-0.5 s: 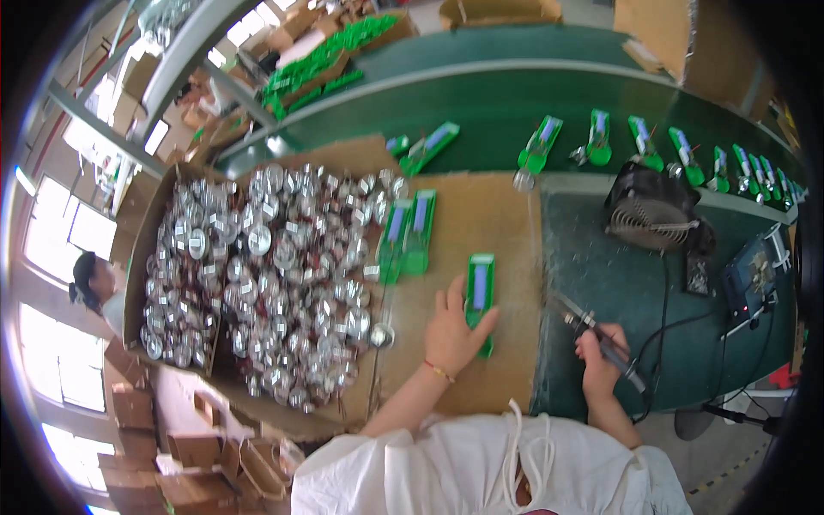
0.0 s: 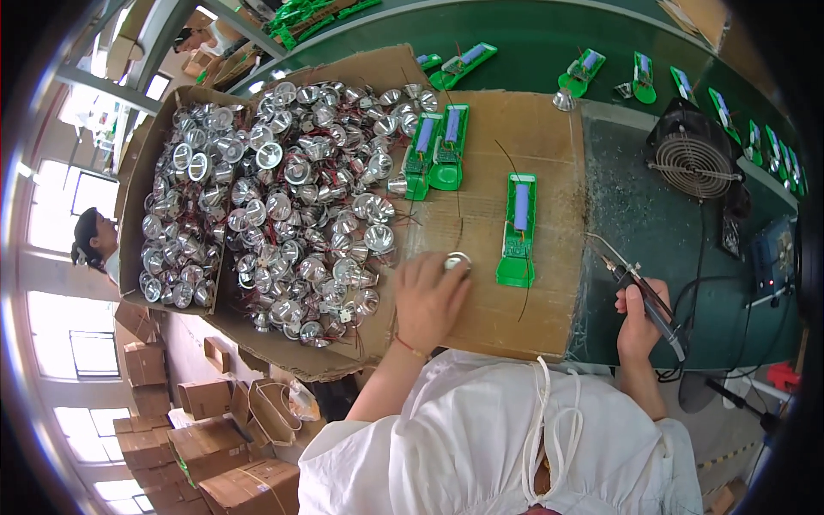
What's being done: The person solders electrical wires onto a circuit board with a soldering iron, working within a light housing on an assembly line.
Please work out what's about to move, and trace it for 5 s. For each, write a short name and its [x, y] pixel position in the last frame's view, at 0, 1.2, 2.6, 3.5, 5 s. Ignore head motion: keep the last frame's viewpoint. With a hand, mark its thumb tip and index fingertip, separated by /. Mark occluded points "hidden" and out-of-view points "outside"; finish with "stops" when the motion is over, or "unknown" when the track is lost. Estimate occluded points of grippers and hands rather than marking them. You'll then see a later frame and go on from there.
soldering iron: [650, 306] [605, 307] [608, 311] [607, 309] [629, 296]
silver reflector cup with wires: [457, 264] hidden hidden hidden [555, 76]
green light housing with battery: [462, 66] [462, 66] [462, 66] [462, 66] [515, 76]
left hand: [458, 280]/[455, 263] [505, 259]/[497, 263] [507, 262]/[502, 264] [509, 268]/[505, 268] [520, 84]/[515, 48]
right hand: [632, 283]/[635, 279] [573, 293]/[582, 289] [580, 294]/[587, 290] [581, 294]/[588, 292] [611, 276]/[616, 280]

